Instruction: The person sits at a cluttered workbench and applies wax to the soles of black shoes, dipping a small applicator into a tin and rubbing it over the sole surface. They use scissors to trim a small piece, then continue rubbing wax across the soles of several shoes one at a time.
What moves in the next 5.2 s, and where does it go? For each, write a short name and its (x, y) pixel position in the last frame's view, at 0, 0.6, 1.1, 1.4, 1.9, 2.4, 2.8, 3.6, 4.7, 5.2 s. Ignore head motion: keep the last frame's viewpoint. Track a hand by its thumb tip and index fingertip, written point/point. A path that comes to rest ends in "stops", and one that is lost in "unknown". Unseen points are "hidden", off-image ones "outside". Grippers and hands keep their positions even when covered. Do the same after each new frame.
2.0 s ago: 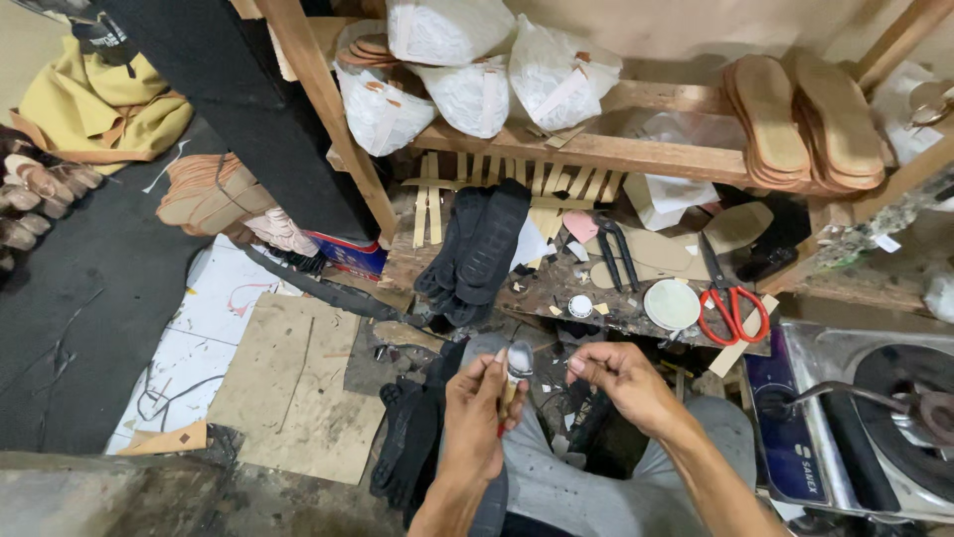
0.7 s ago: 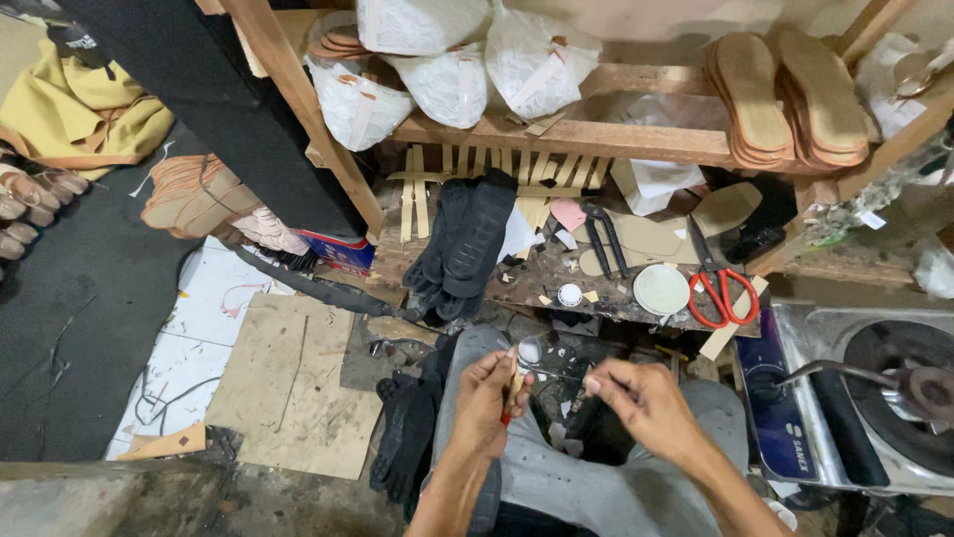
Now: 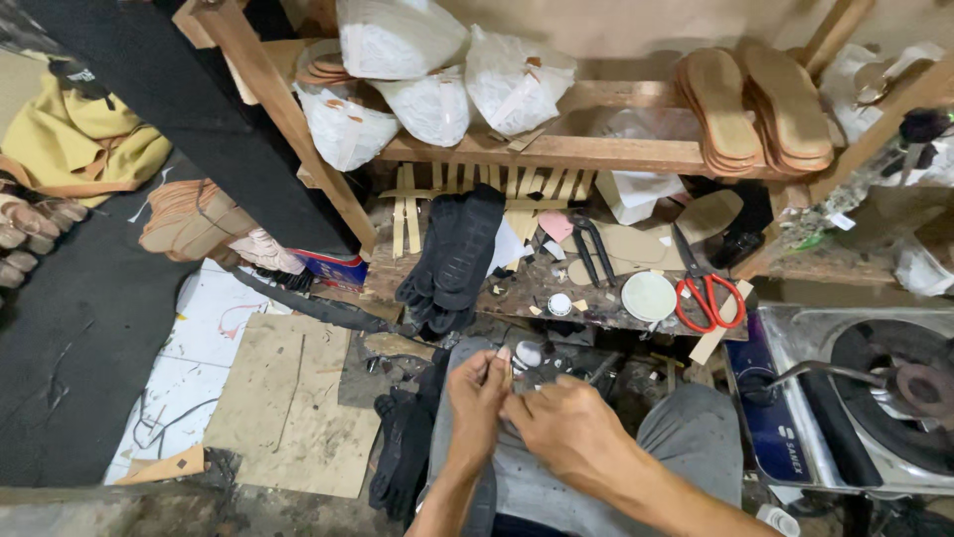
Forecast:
small applicator brush with red-tipped wooden handle: (522, 362) (554, 420) (570, 400) (564, 413) (545, 393) (530, 378) (559, 426) hidden (543, 382) (544, 382)
thin black rubber strip: (502, 346) (548, 377) (567, 377) (599, 352) (583, 368) (558, 406) (556, 396) (550, 380) (523, 388) (536, 389)
left hand: (504, 354)/(516, 371) (546, 395)/(557, 405) (553, 398)/(554, 387) (560, 412)/(560, 398) (539, 387)/(539, 384) (515, 362)/(519, 372) (548, 400)/(551, 405) (539, 382)/(538, 371) (531, 392)/(471, 335) (530, 394)/(479, 341)
right hand: (520, 418)/(522, 403) (570, 371)/(568, 372) (593, 380)/(576, 362) (562, 389)/(559, 369) (578, 368)/(568, 363) (594, 435)/(584, 437) (609, 361)/(602, 372) (552, 392)/(555, 372) (563, 401)/(561, 390) (549, 397)/(546, 379)

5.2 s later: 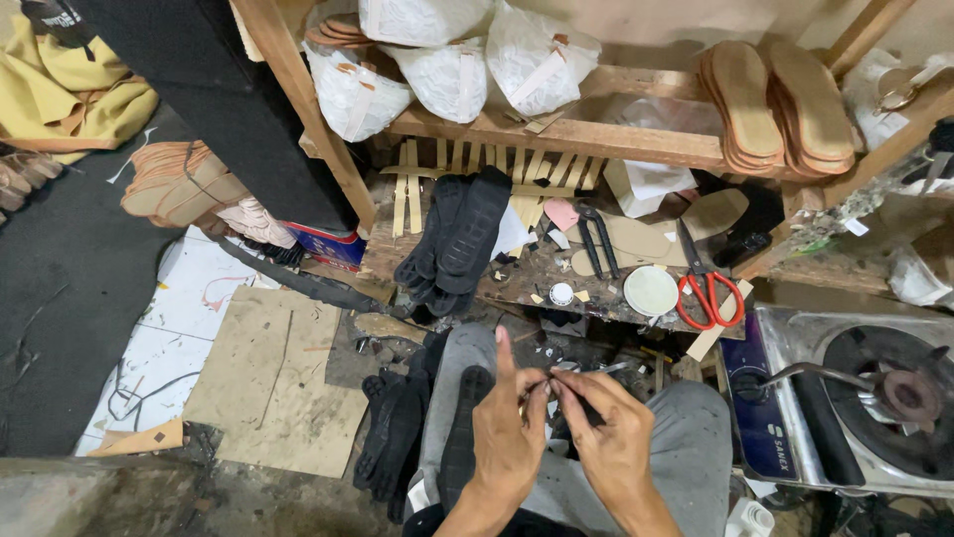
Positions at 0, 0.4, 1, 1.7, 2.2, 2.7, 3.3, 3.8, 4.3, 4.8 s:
small applicator brush with red-tipped wooden handle: (557, 372) (558, 372) (559, 371) (560, 373) (559, 383) (548, 386) (558, 413) (556, 380) (585, 395) (576, 404)
thin black rubber strip: (549, 379) (553, 381) (587, 393) (575, 380) (566, 372) (563, 383) (605, 390) (588, 369) (570, 332) (569, 359)
left hand: (541, 384)/(493, 328) (553, 393)/(556, 378) (554, 383)/(561, 373) (554, 384)/(562, 378) (565, 386)/(561, 367) (536, 365)/(540, 378) (546, 388)/(551, 395) (548, 361)/(556, 372) (545, 373)/(558, 356) (553, 365)/(566, 377)
right hand: (562, 388)/(559, 370) (569, 389)/(567, 376) (585, 412)/(574, 396) (576, 393)/(576, 375) (588, 380)/(576, 387) (585, 392)/(584, 396) (619, 390)/(617, 392) (629, 391)/(638, 371) (601, 395)/(600, 378) (604, 400)/(608, 400)

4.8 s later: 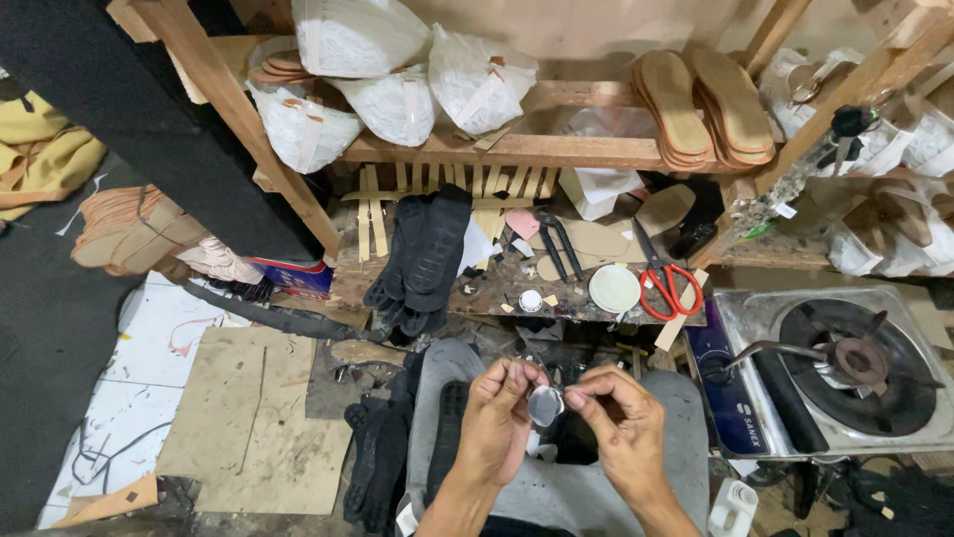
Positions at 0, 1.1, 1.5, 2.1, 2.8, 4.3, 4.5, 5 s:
small applicator brush with red-tipped wooden handle: (544, 406) (555, 395) (558, 384) (565, 397) (553, 368) (504, 352) (516, 354) (525, 376)
red-handled scissors: (660, 274) (660, 274) (660, 274) (660, 274) (660, 274) (645, 365) (588, 422) (565, 401)
thin black rubber strip: (534, 362) (565, 339) (549, 369) (552, 376) (544, 372) (494, 350) (502, 348) (515, 366)
left hand: (518, 370)/(532, 380) (544, 380)/(555, 338) (543, 379)/(549, 340) (544, 382)/(549, 368) (507, 361)/(514, 357) (497, 353)/(509, 336) (503, 355)/(510, 335) (508, 375)/(517, 362)
right hand: (571, 398)/(575, 398) (560, 376)/(565, 366) (564, 387)/(560, 369) (560, 375)/(553, 386) (575, 387)/(583, 390) (621, 367)/(629, 390) (571, 439)/(588, 397) (554, 419)/(578, 385)

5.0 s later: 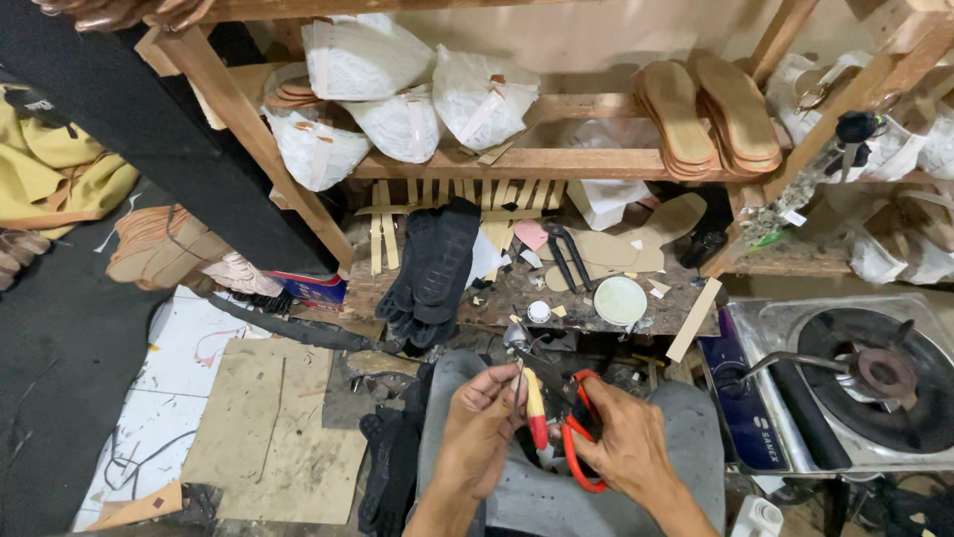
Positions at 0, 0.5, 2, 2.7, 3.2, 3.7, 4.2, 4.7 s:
small applicator brush with red-tipped wooden handle: (531, 386) (491, 374) (494, 388) (494, 389) (500, 387) (499, 383) (505, 380) (504, 375)
red-handled scissors: (571, 412) (574, 408) (552, 380) (559, 381) (559, 376) (563, 375) (577, 369) (582, 377)
thin black rubber strip: (520, 376) (478, 361) hidden hidden hidden hidden hidden hidden
left hand: (513, 386)/(523, 373) (475, 383)/(481, 358) (499, 399)/(492, 378) (480, 391)/(491, 373) (494, 389)/(497, 369) (516, 396)/(500, 371) (491, 387)/(502, 362) (512, 386)/(505, 355)
right hand: (559, 430)/(585, 396) (558, 434)/(578, 384) (550, 405)/(583, 363) (555, 403)/(586, 363) (559, 401)/(588, 356) (559, 397)/(595, 359) (568, 392)/(604, 351) (573, 407)/(610, 362)

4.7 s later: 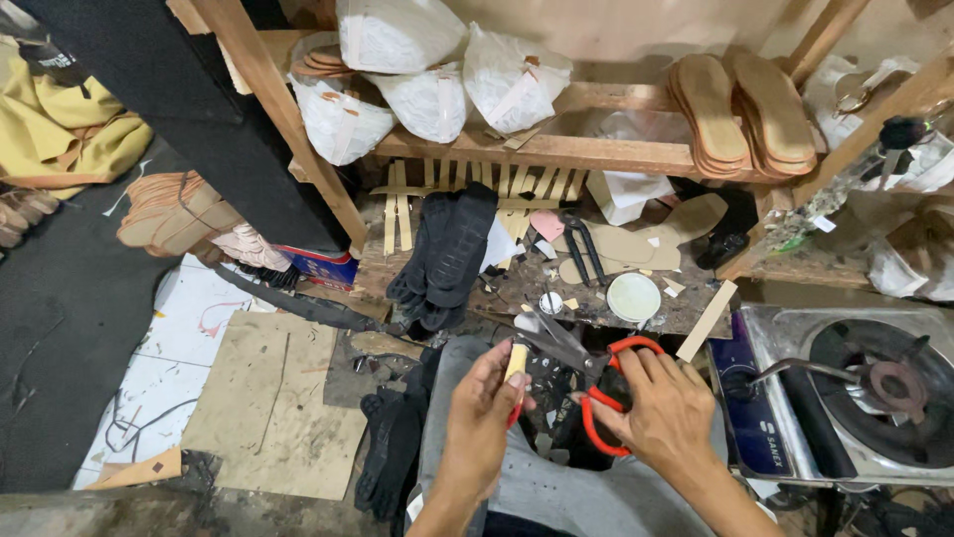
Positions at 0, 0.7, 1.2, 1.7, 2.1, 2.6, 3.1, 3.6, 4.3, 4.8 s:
small applicator brush with red-tipped wooden handle: (516, 365) (492, 366) (508, 382) (550, 360) (623, 368) (673, 311) (646, 302) (652, 297) (557, 377) (559, 371)
red-handled scissors: (596, 373) (625, 348) (687, 282) stops
black rubber shoe sole: hidden hidden hidden (468, 436) (465, 457) (476, 458) (474, 430) (490, 401) (554, 354) (563, 352)
left hand: (523, 377)/(517, 346) (493, 376)/(499, 353) (508, 391)/(501, 374) (556, 375)/(545, 359) (451, 407)/(448, 392) (475, 431)/(467, 415) (441, 428)/(462, 389) (468, 384)/(491, 345) (534, 335)/(547, 298) (539, 331)/(555, 292)
right hand: (583, 401)/(624, 360) (611, 363)/(647, 354) (673, 292)/(699, 279) (556, 371)/(554, 358) (638, 361)/(621, 353) (667, 309)/(672, 295) (639, 301)/(638, 296) (652, 294)/(650, 285) (564, 390)/(567, 374) (567, 400)/(572, 380)

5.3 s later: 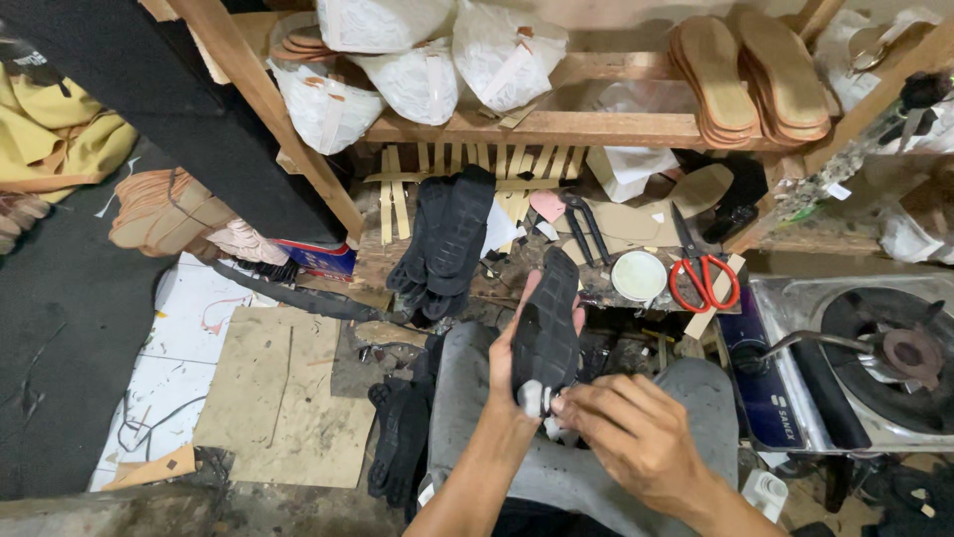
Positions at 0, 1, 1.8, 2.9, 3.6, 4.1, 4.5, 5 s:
small applicator brush with red-tipped wooden handle: (550, 401) (573, 382) (607, 346) (621, 299) (582, 333) (574, 359) (574, 358) (555, 403)
black rubber shoe sole: (546, 333) (543, 328) (520, 328) (548, 372) (560, 363) (555, 351) (558, 340) (542, 319)
left hand: (528, 308)/(541, 272) (517, 303)/(545, 267) (489, 302)/(504, 269) (519, 344)/(549, 311) (497, 320)/(568, 298) (488, 318)/(560, 292) (486, 309)/(560, 282) (502, 296)/(537, 273)
right hand: (571, 421)/(565, 404) (584, 401)/(588, 379) (625, 331)/(605, 325) (634, 317)/(635, 300) (596, 358)/(593, 333) (587, 383)/(578, 360) (584, 388)/(584, 364) (566, 417)/(560, 399)

